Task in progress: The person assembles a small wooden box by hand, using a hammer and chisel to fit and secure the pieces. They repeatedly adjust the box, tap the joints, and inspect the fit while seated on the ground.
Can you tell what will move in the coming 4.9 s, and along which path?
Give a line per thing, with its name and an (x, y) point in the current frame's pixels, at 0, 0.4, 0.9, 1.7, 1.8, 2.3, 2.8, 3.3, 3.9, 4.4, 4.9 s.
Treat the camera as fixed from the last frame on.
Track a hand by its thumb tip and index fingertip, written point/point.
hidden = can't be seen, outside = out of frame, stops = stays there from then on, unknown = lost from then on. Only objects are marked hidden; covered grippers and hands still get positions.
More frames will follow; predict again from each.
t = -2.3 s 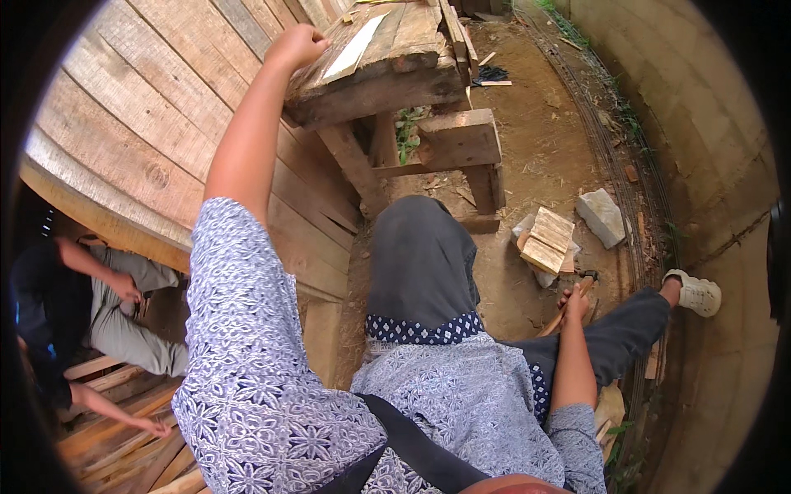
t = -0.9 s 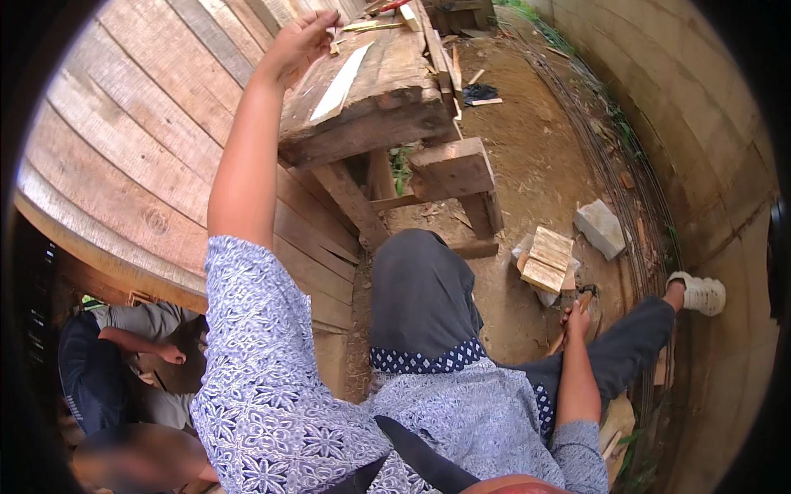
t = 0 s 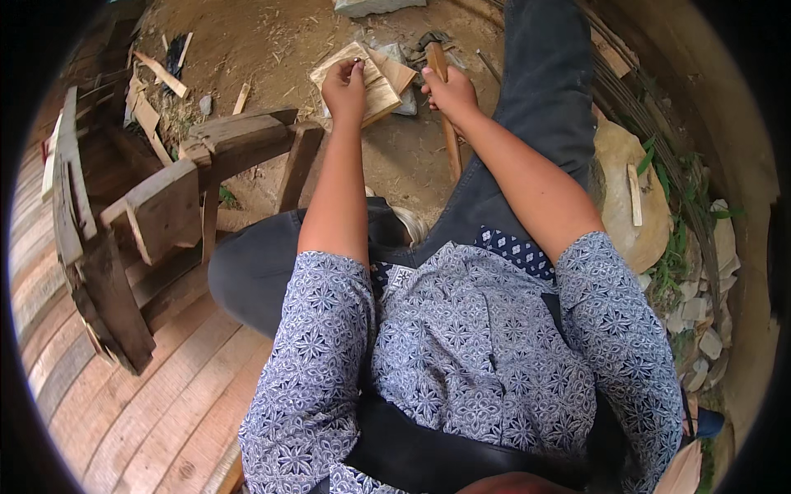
claw hammer with wooden handle: (442, 96) (434, 92) (434, 91) (436, 92) (435, 92) (437, 91) (414, 75) (402, 71) (405, 70) (415, 83) (416, 74)
small metal nail: (357, 62) (362, 64) (364, 63) (365, 62) (365, 61) (368, 60) (375, 59) (378, 58) (380, 57) (383, 59) hidden
left hand: (360, 63)/(358, 62) (365, 65)/(362, 64) (365, 65)/(363, 64) (367, 63)/(365, 62) (367, 64)/(365, 63) (369, 63)/(365, 62) (378, 61)/(372, 58) (380, 59)/(376, 57) (382, 59)/(379, 57) (385, 56)/(381, 54) (399, 73)/(341, 51)
right hand: (425, 70)/(427, 79) (414, 66)/(416, 74) (415, 66)/(417, 79) (415, 67)/(418, 75) (415, 67)/(419, 76) (415, 70)/(421, 78) (387, 71)/(391, 54) (378, 75)/(380, 55) (383, 76)/(386, 57) (392, 78)/(395, 61) (390, 69)/(393, 47)

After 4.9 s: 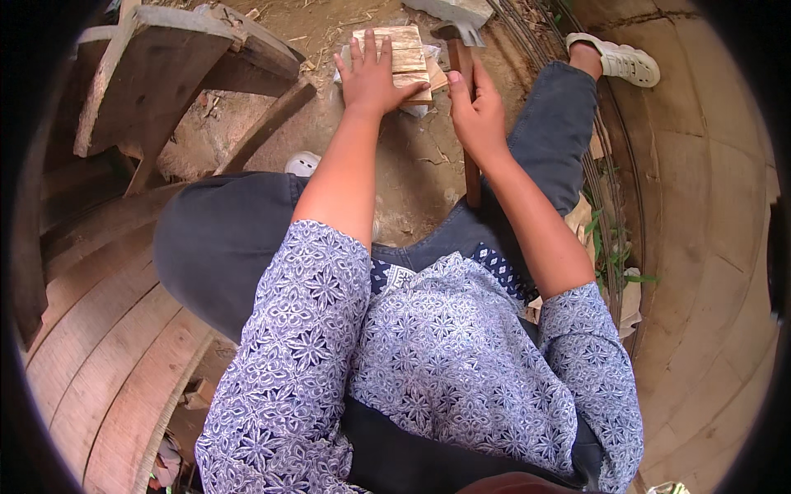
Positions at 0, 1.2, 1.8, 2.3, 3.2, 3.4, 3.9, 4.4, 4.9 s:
claw hammer with wooden handle: (466, 94) (458, 101) (461, 96) (471, 83) (460, 82) (463, 96) (475, 65) (462, 86) (462, 98)
left hand: (425, 81)/(386, 32) (433, 98)/(390, 36) stops
right hand: (451, 77)/(457, 59) (445, 85)/(461, 62) (439, 84)/(450, 61) (455, 66)/(463, 49) (443, 63)/(448, 52) (450, 65)/(460, 48) (448, 54)/(452, 46) (441, 64)/(448, 64) (447, 67)/(451, 66)

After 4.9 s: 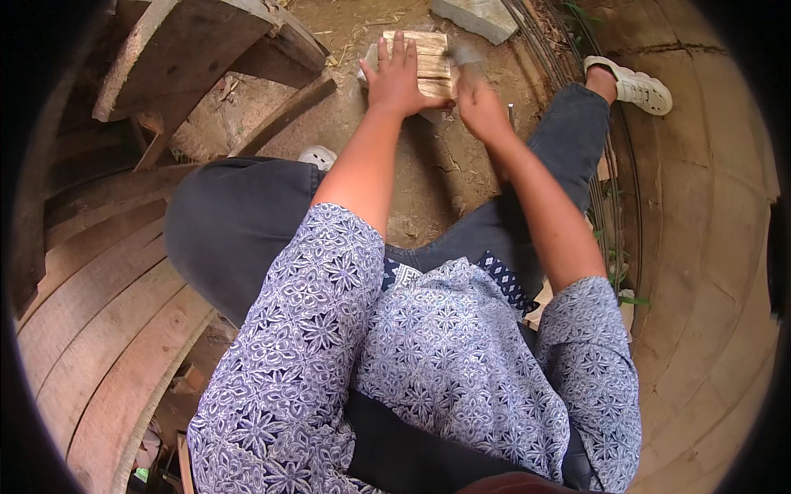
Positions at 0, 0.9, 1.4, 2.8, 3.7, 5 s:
claw hammer with wooden handle: (477, 109) (481, 110) (487, 98) (475, 105) (503, 70) (484, 111)
right hand: (466, 78)/(469, 76) (466, 78)/(469, 81) (470, 73)/(474, 78) (460, 94)/(466, 77) (485, 41)/(503, 27) (464, 99)/(473, 83)

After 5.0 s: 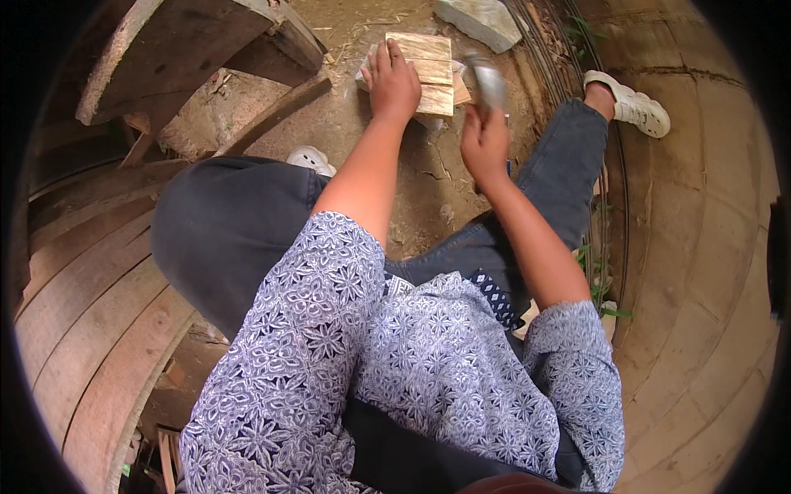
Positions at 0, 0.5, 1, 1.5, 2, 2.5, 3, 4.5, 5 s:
small wooden box: (424, 73) (424, 73) (424, 73) (424, 73) (424, 73) (424, 73) (424, 73) (483, 108) (482, 116)
claw hammer with wooden handle: (483, 123) (495, 90) (519, 83) (476, 119) (491, 104) (478, 112) (482, 113) (505, 130) (505, 130)
right hand: (463, 111)/(474, 95) (481, 68)/(484, 65) (502, 63)/(503, 67) (468, 111)/(475, 85) (465, 94)/(472, 72) (464, 94)/(464, 91) (459, 96)/(460, 95) (503, 109)/(498, 96) (541, 116)/(496, 94)

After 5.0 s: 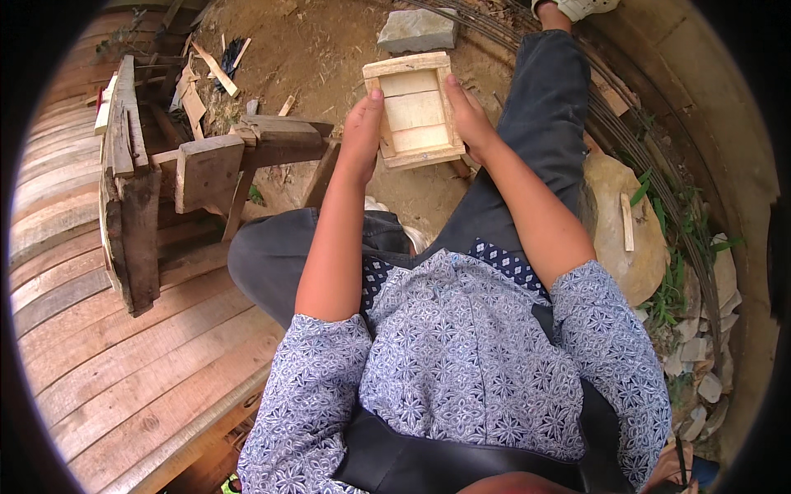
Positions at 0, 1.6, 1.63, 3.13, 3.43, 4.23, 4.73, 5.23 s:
left hand: (375, 90)/(395, 94) (429, 143)/(409, 113) (428, 144)/(405, 112) (421, 128)/(407, 102) (422, 125)/(406, 103) (423, 125)/(407, 104) (420, 125)/(402, 103) (420, 129)/(399, 103)
right hand: (448, 75)/(426, 85) (488, 113)/(499, 110) (483, 112)/(492, 106) (430, 126)/(428, 120) (433, 126)/(442, 125) (432, 126)/(442, 130) stops

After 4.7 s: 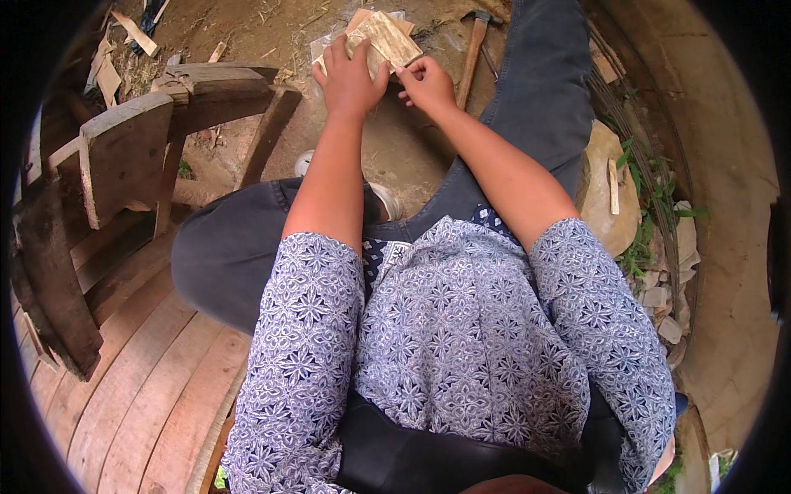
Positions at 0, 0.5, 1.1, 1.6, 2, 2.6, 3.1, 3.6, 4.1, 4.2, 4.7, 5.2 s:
claw hammer with wooden handle: (471, 57) (471, 57) (471, 57) (471, 57) (471, 57) (471, 57) (471, 57) (471, 57) (470, 60) (482, 60) (432, 55) (415, 80)
thin wood sliver: (381, 52) (378, 52) (381, 50) (380, 54) (381, 55) (383, 50) (372, 43) (371, 45) (372, 44) (379, 42) (361, 61) (361, 61)
left hand: (386, 65)/(366, 40) (388, 70)/(363, 39) (387, 70)/(358, 39) (389, 70)/(359, 38) (390, 70)/(364, 40) (383, 65)/(346, 33) (377, 55)/(341, 34) (375, 55)/(340, 35) (379, 46)/(349, 32) (380, 45)/(352, 32) (353, 45)/(326, 53) (359, 44)/(343, 50)
right hand: (397, 69)/(408, 74) (400, 71)/(407, 76) (397, 72)/(406, 76) (399, 75)/(407, 80) (399, 75)/(404, 80) (401, 70)/(406, 79) (395, 73)/(401, 83) (403, 68)/(404, 81) (451, 86)/(475, 75) (462, 79)/(485, 73) (427, 63)/(427, 63) (417, 85)/(418, 65)

